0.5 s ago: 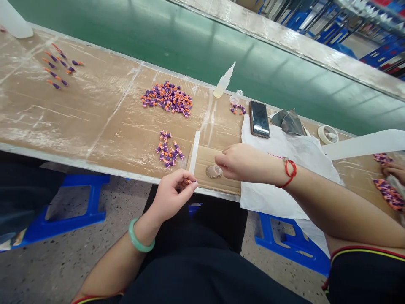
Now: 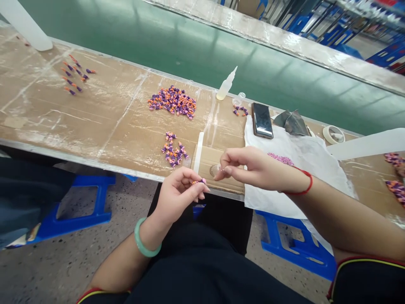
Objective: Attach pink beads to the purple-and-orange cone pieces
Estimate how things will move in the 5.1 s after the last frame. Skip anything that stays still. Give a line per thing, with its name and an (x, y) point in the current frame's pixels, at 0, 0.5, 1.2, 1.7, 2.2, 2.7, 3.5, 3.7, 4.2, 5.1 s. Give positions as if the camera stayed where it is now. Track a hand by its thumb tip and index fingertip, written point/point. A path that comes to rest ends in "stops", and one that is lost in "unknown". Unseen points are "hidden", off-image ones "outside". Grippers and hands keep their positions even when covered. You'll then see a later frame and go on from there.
purple-and-orange cone piece: (202, 182) (222, 201) (234, 208) (236, 211) (233, 210) (234, 215) (233, 197) (234, 189) (231, 181) hidden
tiny pink bead: (215, 178) (228, 198) (238, 204) (237, 206) (232, 205) (236, 214) (237, 195) (238, 187) (235, 180) hidden
left hand: (209, 184)/(199, 184) (231, 206)/(219, 202) (244, 215)/(229, 208) (253, 219)/(231, 211) (249, 219)/(229, 212) (227, 213)/(242, 222) (242, 201)/(232, 200) (241, 193)/(237, 194) (235, 186)/(235, 186) (167, 110)/(171, 111)
right hand: (224, 171)/(231, 176) (234, 198)/(239, 206) (246, 209)/(246, 217) (245, 211)/(245, 220) (243, 209)/(242, 218) (251, 211)/(234, 212) (245, 194)/(244, 205) (246, 187)/(244, 198) (245, 178)/(245, 189) (269, 161)/(260, 162)

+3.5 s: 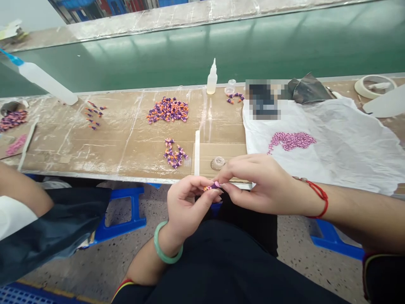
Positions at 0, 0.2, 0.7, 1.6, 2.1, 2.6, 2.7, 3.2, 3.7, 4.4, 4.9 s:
purple-and-orange cone piece: (213, 186) (215, 179) (216, 172) hidden hidden hidden hidden hidden hidden hidden hidden
purple-and-orange cone piece: hidden hidden hidden hidden (170, 120) (207, 168) (212, 178) (219, 184) (243, 187) (264, 181) (261, 180)
tiny pink bead: (217, 183) (219, 177) (220, 171) hidden hidden hidden hidden hidden hidden hidden hidden
tiny pink bead: hidden hidden hidden hidden hidden hidden hidden hidden (287, 152) (264, 173) (267, 170)
left hand: (220, 189)/(214, 189) (222, 181)/(218, 182) (220, 176)/(219, 176) (162, 121)/(166, 120) (172, 119)/(169, 121) (208, 167)/(202, 169) (214, 179)/(209, 181) (222, 181)/(214, 186) (243, 182)/(242, 189) (267, 175)/(264, 184) (262, 173)/(259, 180)
right hand: (225, 181)/(225, 192) (227, 175)/(227, 185) (229, 167)/(230, 178) (260, 144)/(253, 148) (285, 140)/(276, 144) (303, 154)/(296, 157) (297, 154)/(292, 156) (293, 149)/(290, 153) (289, 152)/(290, 158) (271, 171)/(271, 182) (272, 170)/(270, 177)

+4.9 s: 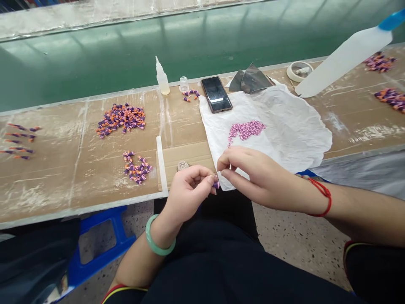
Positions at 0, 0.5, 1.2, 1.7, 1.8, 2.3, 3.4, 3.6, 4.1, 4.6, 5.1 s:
purple-and-orange cone piece: (216, 184) (217, 188) (216, 188) (213, 185) (212, 185) (184, 190) (158, 188) (159, 193) (165, 196) (165, 196) (167, 191)
tiny pink bead: (219, 172) (218, 179) (216, 182) (213, 180) (211, 180) (189, 164) (169, 180) (169, 186) (172, 192) (169, 193) (170, 190)
left hand: (215, 177)/(214, 184) (220, 181)/(216, 188) (217, 183)/(213, 192) (207, 180)/(211, 192) (208, 180)/(210, 190) (185, 189)/(183, 191) (159, 192)/(156, 189) (162, 197)/(157, 193) (167, 200)/(163, 196) (167, 202)/(163, 199) (169, 197)/(167, 194)
right hand: (223, 172)/(223, 179) (221, 179)/(228, 188) (221, 179)/(223, 188) (219, 181)/(221, 187) (217, 181)/(220, 187) (200, 165)/(202, 166) (170, 181)/(178, 182) (172, 190)/(176, 191) (178, 196)/(179, 199) (172, 200)/(178, 204) (173, 194)/(177, 198)

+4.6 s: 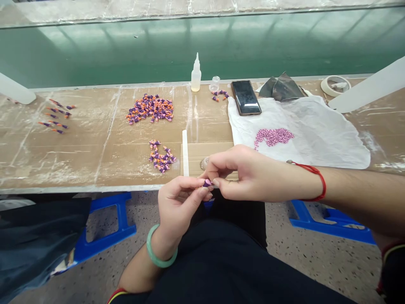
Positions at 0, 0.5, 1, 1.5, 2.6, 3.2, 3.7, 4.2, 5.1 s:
purple-and-orange cone piece: (207, 182) (207, 179) (173, 160) hidden hidden hidden hidden hidden hidden
purple-and-orange cone piece: hidden hidden hidden (130, 120) (172, 174) (245, 189) (246, 189) (241, 185) (231, 192)
tiny pink bead: hidden hidden hidden hidden hidden (260, 156) (249, 163) (241, 174) (233, 181)
left hand: (209, 188)/(204, 185) (211, 184)/(205, 182) (174, 162)/(174, 161) (131, 125)/(128, 123) (178, 177)/(167, 174) (244, 180)/(246, 168) (248, 179)/(247, 166) (247, 174)/(237, 180) (236, 184)/(229, 191)
right hand: (214, 187)/(219, 192) (213, 182)/(217, 187) (236, 141)/(236, 152) (247, 137)/(244, 147) (258, 149)/(261, 153) (261, 155)/(265, 162) (252, 163)/(252, 168) (244, 173)/(244, 180) (239, 182)/(241, 189)

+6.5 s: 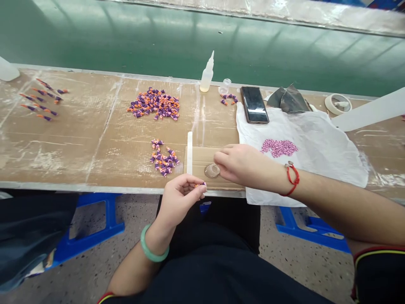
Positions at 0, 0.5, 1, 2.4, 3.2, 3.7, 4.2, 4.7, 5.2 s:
purple-and-orange cone piece: (202, 185) (215, 195) (222, 197) (198, 178) hidden hidden hidden hidden hidden
purple-and-orange cone piece: hidden hidden hidden hidden (136, 117) (138, 129) (166, 155) (216, 196) (233, 203)
tiny pink bead: (217, 171) (221, 190) (226, 195) hidden hidden hidden hidden hidden hidden
left hand: (209, 188)/(204, 186) (218, 199)/(215, 194) (226, 202)/(221, 196) (204, 181)/(199, 179) (137, 122)/(140, 123) (137, 133)/(137, 133) (173, 157)/(165, 155) (218, 196)/(212, 198) (240, 193)/(225, 202)
right hand: (218, 166)/(225, 170) (219, 190)/(225, 196) (228, 196)/(231, 203) (248, 169)/(237, 170) (273, 161)/(265, 162) unknown

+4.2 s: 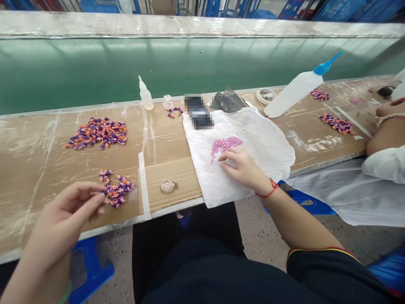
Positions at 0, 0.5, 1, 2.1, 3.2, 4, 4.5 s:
purple-and-orange cone piece: (103, 192) (166, 217) (179, 220) hidden hidden (164, 209) (142, 201)
tiny pink bead: hidden hidden hidden hidden (167, 204) (163, 202) (172, 179)
left hand: (110, 192)/(104, 192) (165, 218)/(165, 219) (179, 210)/(176, 220) (179, 210)/(182, 209) (161, 206)/(163, 216) (159, 206)/(161, 216) (146, 204)/(142, 202)
right hand: (224, 162)/(221, 164) (217, 156)/(218, 159) (216, 157)/(217, 161) (175, 204)/(189, 212) (172, 204)/(176, 215) (168, 203)/(171, 211) (176, 178)/(180, 184)

